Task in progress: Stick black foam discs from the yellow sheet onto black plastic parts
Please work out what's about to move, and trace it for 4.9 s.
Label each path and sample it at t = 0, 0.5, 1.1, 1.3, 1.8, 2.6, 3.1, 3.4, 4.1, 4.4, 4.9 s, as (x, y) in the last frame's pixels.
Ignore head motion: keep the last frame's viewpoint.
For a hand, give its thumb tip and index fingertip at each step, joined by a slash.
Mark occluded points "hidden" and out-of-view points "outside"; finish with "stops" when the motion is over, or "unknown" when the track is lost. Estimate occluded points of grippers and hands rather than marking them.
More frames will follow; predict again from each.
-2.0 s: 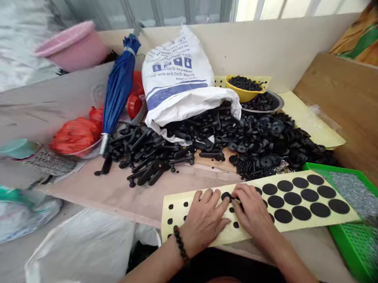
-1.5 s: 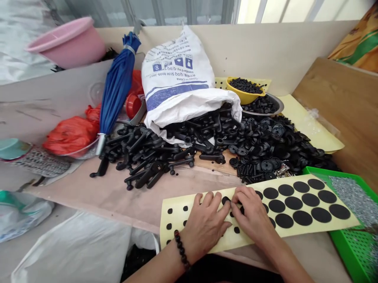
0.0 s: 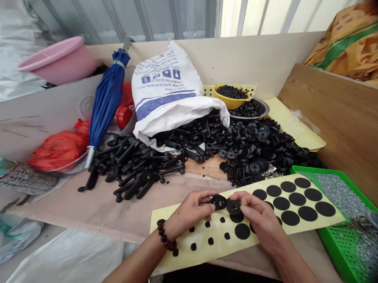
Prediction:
black foam disc: (234, 207) (226, 208) (224, 209) (224, 209) (224, 210) (221, 212) (214, 231) (188, 257) hidden hidden hidden
black foam disc: (242, 231) (242, 231) (242, 231) (242, 231) (242, 231) (242, 231) (242, 231) (242, 231) (242, 231) (242, 231) (229, 229)
black plastic crank arm: (216, 202) (217, 208) (216, 209) (217, 209) (217, 210) (214, 212) (210, 230) (185, 257) hidden hidden hidden
left hand: (219, 208)/(223, 197) (217, 216)/(229, 201) (222, 214)/(231, 207) (221, 212)/(231, 208) (220, 212)/(228, 205) (217, 213)/(220, 207) (217, 230)/(220, 222) (183, 255)/(193, 245) (228, 251)/(231, 237) (232, 249)/(233, 232) (231, 247)/(232, 233)
right hand: (240, 206)/(246, 213) (235, 208)/(239, 214) (233, 208)/(237, 216) (233, 209)/(237, 216) (233, 209)/(236, 215) (238, 205)/(229, 204) (222, 228)/(211, 218) (200, 263)/(188, 243) (241, 225)/(235, 225) (243, 228)/(238, 231) (241, 230)/(240, 239)

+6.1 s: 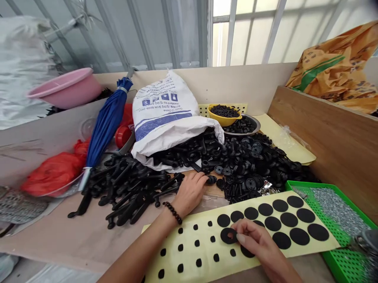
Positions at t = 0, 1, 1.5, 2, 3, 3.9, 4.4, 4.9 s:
black foam disc: (229, 235) (234, 233) (229, 233) (227, 234) (228, 234) (223, 241) hidden hidden
black plastic crank arm: (207, 180) (222, 228) (221, 232) (220, 234) (221, 233) (215, 242) outside hidden
left hand: (202, 187)/(209, 183) (224, 235)/(229, 222) (222, 238)/(234, 226) (220, 237)/(231, 225) (221, 233)/(229, 225) (220, 244)/(224, 232) outside (225, 267)/(228, 254)
right hand: (237, 234)/(242, 242) (242, 231)/(249, 240) (238, 230)/(244, 239) (235, 230)/(243, 241) (235, 231)/(241, 241) (233, 233)/(223, 225) (221, 260)/(213, 255) (236, 238)/(232, 237)

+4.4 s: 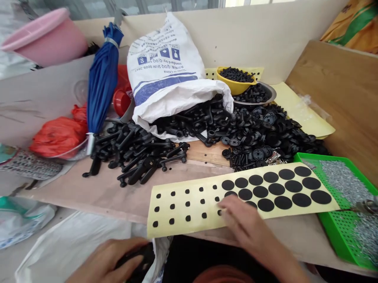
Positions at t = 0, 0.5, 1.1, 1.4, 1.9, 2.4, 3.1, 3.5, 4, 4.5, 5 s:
black foam disc: (231, 195) (231, 195) (231, 195) (227, 200) (227, 200) (232, 207) (243, 201) (237, 201) (235, 202) stops
black plastic crank arm: (174, 160) (174, 160) (174, 160) (174, 160) (174, 153) (192, 167) (224, 193) (224, 200) (224, 203) stops
left hand: (140, 249)/(149, 243) (227, 219)/(230, 210) (229, 213)/(229, 205) (220, 213)/(224, 206) (177, 159)/(182, 154) (191, 170)/(197, 164) (221, 201)/(233, 186) (228, 195)/(238, 192) (230, 197)/(239, 203) (230, 198)/(237, 205) (228, 201)/(237, 203)
right hand: (225, 214)/(217, 210) (238, 199)/(234, 198) (237, 200)/(237, 206) (236, 201)/(236, 206) (238, 203)/(237, 209) (242, 206)/(244, 212) (251, 201)/(256, 209) (246, 201)/(252, 208) (244, 201)/(250, 208) stops

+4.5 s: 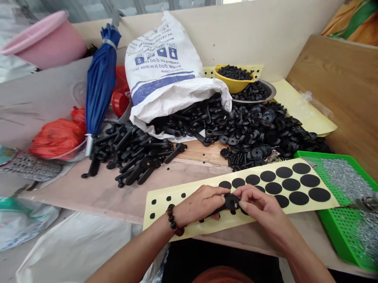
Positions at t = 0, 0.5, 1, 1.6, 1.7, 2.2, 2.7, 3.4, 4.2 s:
yellow backing sheet with foam discs: (242, 199) (242, 199) (242, 199) (242, 199) (242, 199) (235, 203) (238, 203) (236, 206) (236, 206)
black foam disc: (232, 202) (231, 202) (229, 203) (207, 219) (181, 237) hidden hidden hidden hidden
black foam disc: (225, 186) (225, 186) (225, 186) (225, 186) (225, 186) (225, 186) (225, 186) (225, 186) (222, 194)
black plastic crank arm: (222, 204) (222, 204) (222, 200) (202, 217) (177, 236) hidden hidden hidden hidden
left hand: (227, 199)/(235, 205) (225, 201)/(235, 203) (230, 201)/(233, 198) (205, 219)/(212, 212) (179, 234)/(188, 229) (178, 218)/(185, 206) (223, 206)/(223, 195) (222, 206)/(222, 195) (196, 181)/(201, 172)
right hand: (239, 202)/(246, 209) (239, 202)/(246, 209) (238, 203)/(243, 210) (213, 216)/(200, 207) (209, 221)/(196, 212) (232, 190)/(230, 187) (233, 192)/(227, 189) (230, 191)/(230, 197) (232, 197)/(231, 201)

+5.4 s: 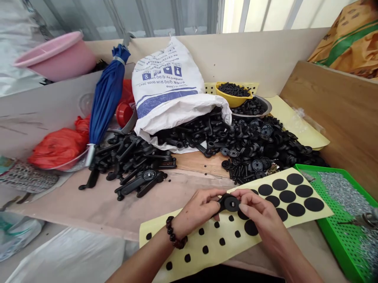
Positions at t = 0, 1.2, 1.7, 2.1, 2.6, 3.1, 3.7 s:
black foam disc: (231, 204) (229, 207) (226, 208) (221, 214) (189, 214) hidden hidden
black plastic crank arm: (222, 204) (219, 205) (216, 209) (211, 225) (184, 232) hidden hidden
left hand: (221, 206)/(232, 195) (226, 208)/(231, 202) (223, 211)/(226, 203) (219, 207)/(219, 207) (184, 213)/(189, 203) (134, 248)/(138, 231) (244, 236)/(240, 221)
right hand: (240, 205)/(245, 212) (237, 207)/(242, 215) (233, 208)/(238, 212) (226, 214)/(218, 210) (204, 233)/(197, 208) (246, 215)/(242, 209) (250, 215)/(247, 217)

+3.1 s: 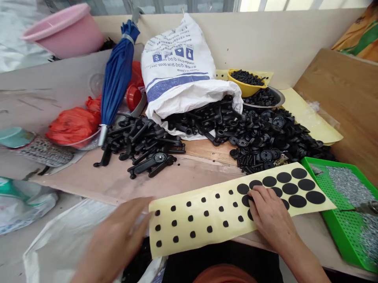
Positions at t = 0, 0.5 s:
left hand: (150, 218)/(152, 205) (249, 217)/(246, 204)
right hand: (251, 200)/(247, 195) (256, 199)/(253, 201)

